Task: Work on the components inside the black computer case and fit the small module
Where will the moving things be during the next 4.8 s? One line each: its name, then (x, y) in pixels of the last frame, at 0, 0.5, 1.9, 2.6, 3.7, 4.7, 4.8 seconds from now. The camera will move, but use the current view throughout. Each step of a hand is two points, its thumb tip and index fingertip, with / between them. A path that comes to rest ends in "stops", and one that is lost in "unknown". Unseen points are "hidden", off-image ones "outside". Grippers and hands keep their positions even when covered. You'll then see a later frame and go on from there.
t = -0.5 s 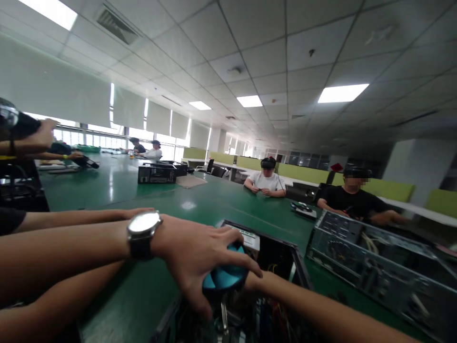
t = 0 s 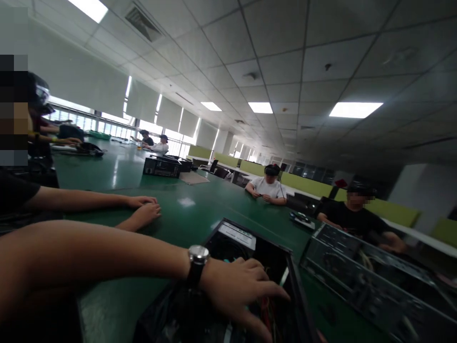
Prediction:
small square CPU module: hidden hidden (297, 334) outside outside outside outside
black computer case with blue fan: (239, 286) (202, 242) (193, 219) stops
left hand: outside/(293, 305) (203, 240)/(211, 220) (304, 336)/(297, 342) outside outside outside outside

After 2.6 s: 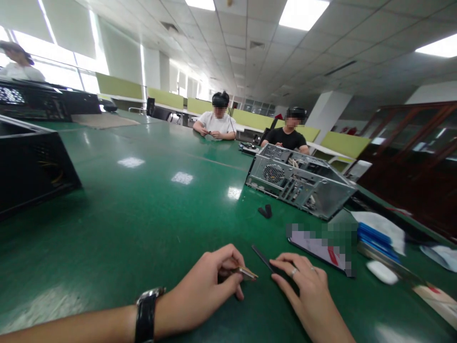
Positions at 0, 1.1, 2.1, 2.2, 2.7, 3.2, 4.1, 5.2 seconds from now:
small square CPU module: (246, 272) (246, 276) (246, 280) (246, 281) (241, 283) (247, 284) (241, 290) (241, 283)
flat black plastic scraper: (264, 259) (263, 299) (267, 292) (267, 292) (265, 296) (271, 296) (267, 287) (267, 288)
left hand: (247, 274)/(246, 275) (244, 277)/(244, 279) (242, 283)/(245, 287) (241, 283)/(245, 288) (241, 290)/(247, 294) (243, 289)/(245, 295) (243, 291)/(243, 300) (240, 291)/(241, 298)
right hand: (275, 273)/(270, 262) (296, 299)/(283, 298) (292, 301)/(279, 302) (291, 303)/(278, 302) (290, 305)/(279, 307) (293, 304)/(282, 308) (287, 298)/(277, 294) (287, 302)/(275, 299)

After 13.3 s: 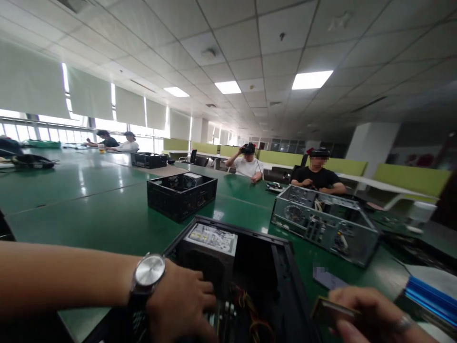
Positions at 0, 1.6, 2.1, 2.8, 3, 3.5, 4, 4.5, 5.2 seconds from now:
small square CPU module: hidden hidden (245, 282) (257, 297) (258, 299) (257, 307) (258, 313) (259, 316) (255, 302)
flat black plastic scraper: hidden hidden (301, 312) (284, 298) (284, 300) (270, 308) (269, 311) (273, 306) (272, 312)
black computer case with perforated side: (236, 281) (189, 252) (185, 229) stops
left hand: outside/(229, 336) (153, 274)/(185, 255) (243, 291)/(243, 281) (258, 293)/(255, 298) (258, 297)/(255, 302) (260, 308)/(257, 316) (260, 315)/(258, 321) (259, 318)/(258, 322) (254, 306)/(261, 309)

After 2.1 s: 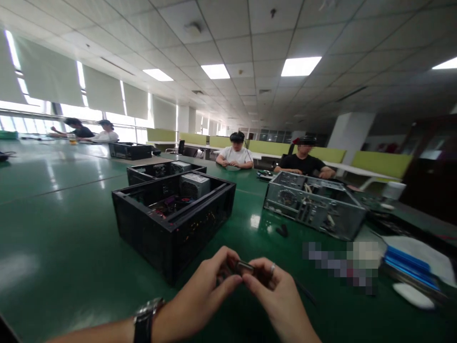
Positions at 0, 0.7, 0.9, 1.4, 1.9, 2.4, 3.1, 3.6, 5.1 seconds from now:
small square CPU module: (243, 268) (256, 280) (256, 282) (256, 290) (257, 296) (258, 299) (253, 286) (254, 288) (252, 296)
flat black plastic scraper: (306, 293) (281, 278) (282, 281) (270, 290) (269, 293) (273, 287) (271, 293) (272, 291) (270, 300)
left hand: (243, 278)/(241, 267) (256, 277)/(253, 281) (257, 280)/(253, 286) (259, 291)/(256, 299) (260, 298)/(258, 303) (258, 301)/(257, 305) (253, 289)/(259, 291) (255, 292)/(261, 270) (259, 304)/(259, 303)
right hand: (242, 272)/(243, 272) (286, 279)/(287, 286) (284, 283)/(282, 291) (276, 298)/(274, 302) (274, 300)/(274, 305) (278, 294)/(276, 299) (276, 298)/(274, 305) (277, 297)/(275, 300) (276, 307)/(271, 305)

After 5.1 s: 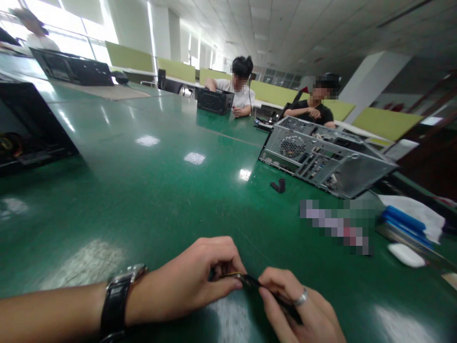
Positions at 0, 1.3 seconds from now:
small square CPU module: (233, 276) (241, 266)
flat black plastic scraper: (260, 287) (279, 271)
left hand: (242, 287)/(242, 286) (239, 269)/(248, 256)
right hand: (265, 288)/(259, 289) (280, 277)/(272, 263)

